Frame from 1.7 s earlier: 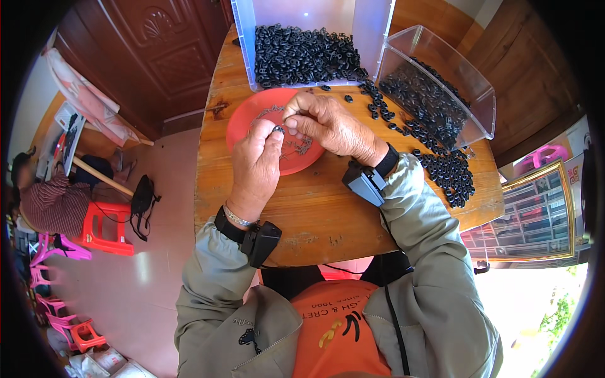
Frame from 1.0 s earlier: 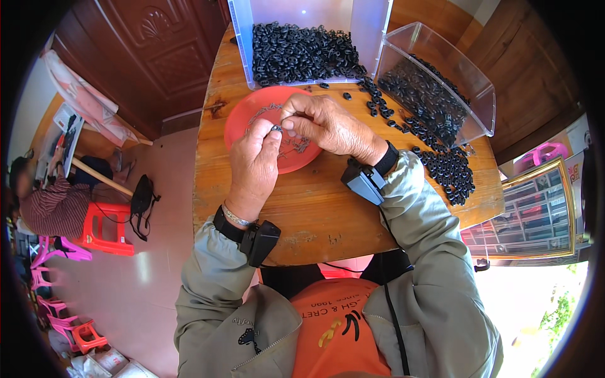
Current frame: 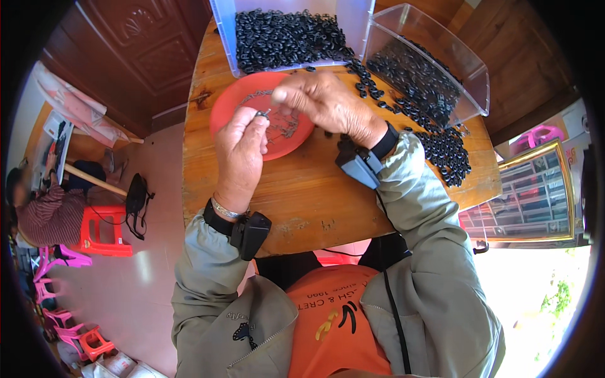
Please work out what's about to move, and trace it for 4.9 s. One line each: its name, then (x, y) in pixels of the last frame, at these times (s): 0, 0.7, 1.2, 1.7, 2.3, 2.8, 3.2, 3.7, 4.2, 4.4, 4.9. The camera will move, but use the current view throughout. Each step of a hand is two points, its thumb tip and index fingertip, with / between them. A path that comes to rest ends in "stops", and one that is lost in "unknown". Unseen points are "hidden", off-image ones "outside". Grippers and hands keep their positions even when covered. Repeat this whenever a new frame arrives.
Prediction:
small black plastic piece: (261, 114) (257, 114) (260, 116) (269, 122) (276, 123) (266, 120) (275, 124) (276, 125) (282, 129) stops
small metal pin: (268, 112) (264, 111) (267, 112) (275, 118) (281, 119) (272, 115) (279, 118) (281, 121) (286, 125) (285, 125) hidden
black oval plastic ring: hidden (326, 127) (324, 113) (299, 124) (292, 134) (282, 119) (289, 110) (287, 114) (291, 115) (292, 116) (289, 121)
left hand: (261, 116)/(266, 126) (259, 117)/(262, 126) (259, 118)/(265, 128) (267, 123)/(274, 127) (273, 124)/(283, 129) (258, 122)/(271, 122) (272, 125)/(280, 130) (274, 126)/(282, 133) (281, 132)/(281, 144) stops
right hand: (278, 98)/(282, 100) (335, 134)/(328, 125) (331, 121)/(325, 110) (309, 129)/(300, 114) (298, 139)/(292, 126) (290, 124)/(280, 113) (300, 111)/(288, 101) (297, 117)/(287, 109) (302, 114)/(292, 110) (302, 114)/(292, 111) (298, 124)/(288, 116)

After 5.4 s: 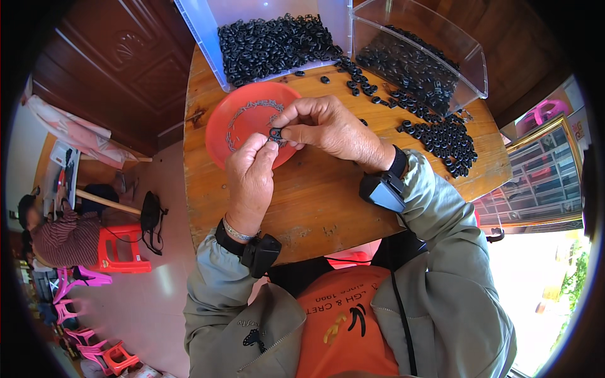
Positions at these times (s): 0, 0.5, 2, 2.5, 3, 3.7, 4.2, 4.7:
left hand: (272, 141)/(269, 158) (270, 143)/(272, 157) (268, 144)/(277, 152) (266, 143)/(277, 151) (259, 141)/(272, 148) (264, 140)/(277, 149) (264, 141)/(280, 152) (266, 142)/(282, 153)
right hand: (286, 137)/(275, 130) (283, 142)/(274, 135) (281, 150)/(272, 127) (282, 155)/(272, 134) (276, 153)/(272, 133) (282, 156)/(270, 131) (290, 155)/(277, 140) (288, 155)/(279, 145)

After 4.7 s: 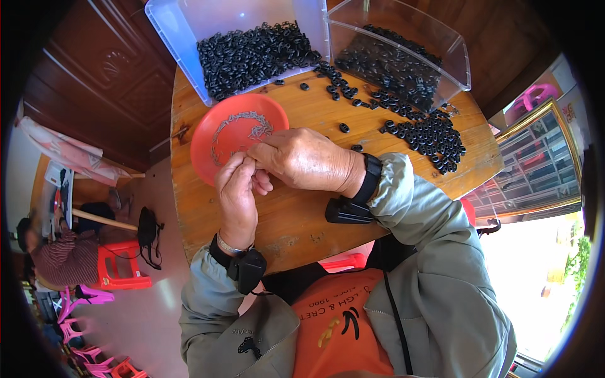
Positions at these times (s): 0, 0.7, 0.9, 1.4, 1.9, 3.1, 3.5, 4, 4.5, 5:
bunch of black plastic pieces: hidden hidden hidden hidden (326, 107) (332, 121) stops
handful of black plastic pieces: hidden hidden hidden hidden hidden hidden (350, 108) (354, 106) (353, 106) (367, 133)
left hand: (245, 157)/(262, 166) (205, 144)/(216, 144) (210, 142)/(219, 145) (225, 147)/(233, 153) (226, 150)/(236, 154) (327, 152)/(324, 122) (348, 108)/(344, 100) (343, 121)/(337, 114) (345, 111)/(354, 100) (363, 146)/(369, 131)
right hand: (268, 167)/(258, 158) (364, 32)/(363, 24) (304, 113)/(299, 99) (308, 169)/(292, 151) (343, 136)/(329, 121) (393, 190)/(388, 171) (392, 195)/(386, 172) stops

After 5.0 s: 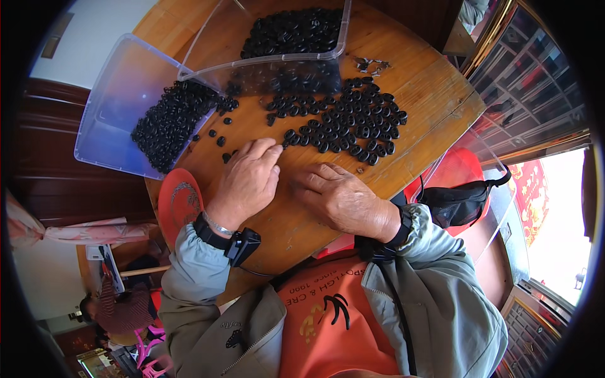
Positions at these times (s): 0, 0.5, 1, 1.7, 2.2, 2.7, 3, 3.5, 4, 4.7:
red plastic plate: (181, 208) (181, 208) (181, 208) (181, 208) (181, 208) (181, 208) (181, 208) (192, 203) (198, 198) (194, 203)
small black plastic piece: hidden hidden hidden (278, 172) (221, 209) (206, 218) (184, 224) (154, 231) (160, 227) (161, 227)
handful of black plastic pieces: (283, 146) (276, 171) (269, 183) stops
left hand: (272, 170)/(276, 149) (275, 203)/(275, 176) (221, 203)/(223, 194) (208, 218)/(210, 213) (216, 217)/(221, 216) (207, 221)/(216, 223) (190, 223)/(198, 225) (155, 234)/(159, 231) (161, 228)/(166, 230) (163, 228)/(166, 229)
right hand: (317, 208)/(301, 190) (317, 207)/(301, 189) (321, 199)/(307, 188) (286, 170)/(277, 167) (224, 206)/(219, 204) (209, 219)/(206, 218) (192, 215)/(188, 214) (226, 199)/(219, 200) (204, 192)/(204, 187) (205, 192)/(206, 188)

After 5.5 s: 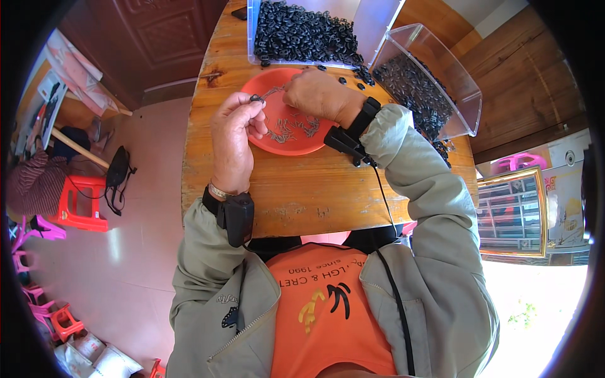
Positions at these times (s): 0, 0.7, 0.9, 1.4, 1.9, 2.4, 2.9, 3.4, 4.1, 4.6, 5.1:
small black plastic piece: (256, 99) (269, 105) (282, 111) (293, 114) (295, 115) stops
left hand: (257, 102)/(260, 109) (268, 107)/(275, 114) (280, 113)/(285, 119) (293, 118)/(296, 121) (296, 119)/(296, 124) (297, 121)/(297, 127) (297, 122)/(297, 128) (298, 125)/(299, 133) (290, 119)/(294, 129) stops
right hand: (298, 100)/(300, 101) (302, 100)/(301, 95) (310, 111)/(312, 110) (315, 107)/(309, 110) (314, 109)/(307, 116) (313, 114)/(307, 120) (312, 113)/(306, 120) (305, 120)/(306, 124) (357, 110)/(363, 109) (356, 111)/(360, 109) (362, 102)/(360, 99)

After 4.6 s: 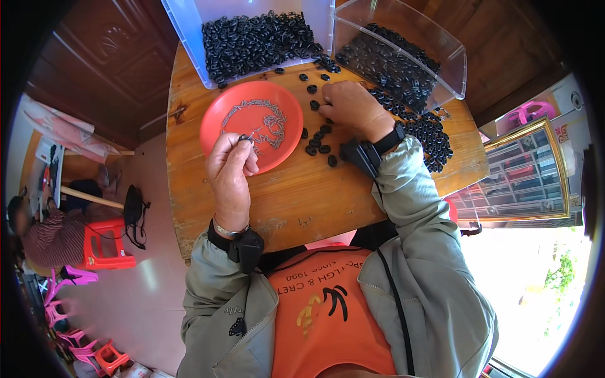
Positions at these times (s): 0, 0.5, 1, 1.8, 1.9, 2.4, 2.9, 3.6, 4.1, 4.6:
small black plastic piece: (246, 139) (250, 139) (259, 140) (257, 141) (258, 140) (254, 139) (255, 140) (260, 143) (259, 144) (263, 148)
small metal pin: (252, 134) (256, 134) (266, 135) (263, 137) (263, 137) hidden hidden hidden hidden hidden
black oval plastic ring: hidden (326, 97) (280, 120) (267, 131) (265, 133) (255, 136) (257, 137) (261, 141) (260, 142) (265, 149)
left hand: (245, 141)/(251, 149) (248, 142)/(253, 148) (254, 143)/(261, 151) (256, 145)/(260, 154) (256, 145)/(260, 154) (249, 143)/(256, 153) (252, 143)/(262, 152) (253, 146)/(264, 154) (253, 146)/(263, 159) (254, 146)/(267, 153)
right hand: (325, 105)/(330, 101) (329, 94)/(327, 91) (286, 115)/(277, 110) (274, 132)/(266, 125) (273, 133)/(265, 127) (266, 141)/(254, 131) (267, 144)/(256, 132) (269, 156)/(258, 134) (267, 158)/(257, 134) (267, 161)/(259, 143)

